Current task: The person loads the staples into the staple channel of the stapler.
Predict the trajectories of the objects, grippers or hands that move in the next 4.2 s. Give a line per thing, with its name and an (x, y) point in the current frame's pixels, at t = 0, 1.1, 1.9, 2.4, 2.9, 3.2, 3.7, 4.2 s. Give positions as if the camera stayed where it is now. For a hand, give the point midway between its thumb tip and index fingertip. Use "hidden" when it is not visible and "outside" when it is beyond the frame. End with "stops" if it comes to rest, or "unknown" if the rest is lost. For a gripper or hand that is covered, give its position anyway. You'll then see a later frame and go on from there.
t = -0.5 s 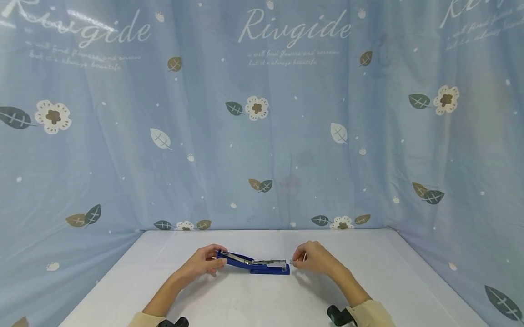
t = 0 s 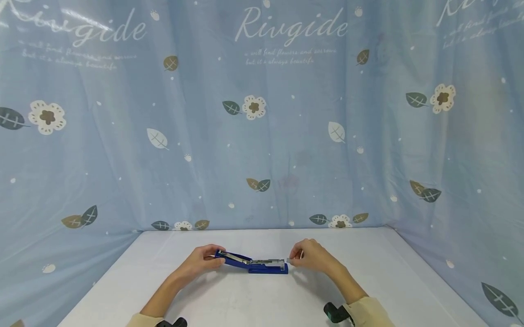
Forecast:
silver strip of staples: (288, 260) (275, 259) (270, 259) (268, 261) (267, 261) (267, 261) (267, 262) hidden
right hand: (290, 265) (277, 263) (271, 263) (269, 263) (268, 265) (267, 265) (268, 266) (274, 267)

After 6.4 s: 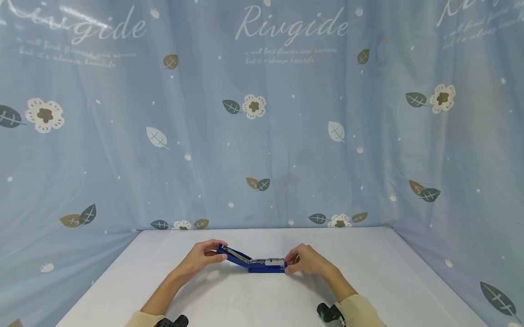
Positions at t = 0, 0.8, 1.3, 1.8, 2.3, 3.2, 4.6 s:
blue stapler: (251, 263) (256, 262) (258, 262) (261, 262) (263, 262) (267, 261) (269, 263)
left hand: (223, 254) (235, 244) (244, 241) (251, 240) (261, 242) (275, 251) (275, 259)

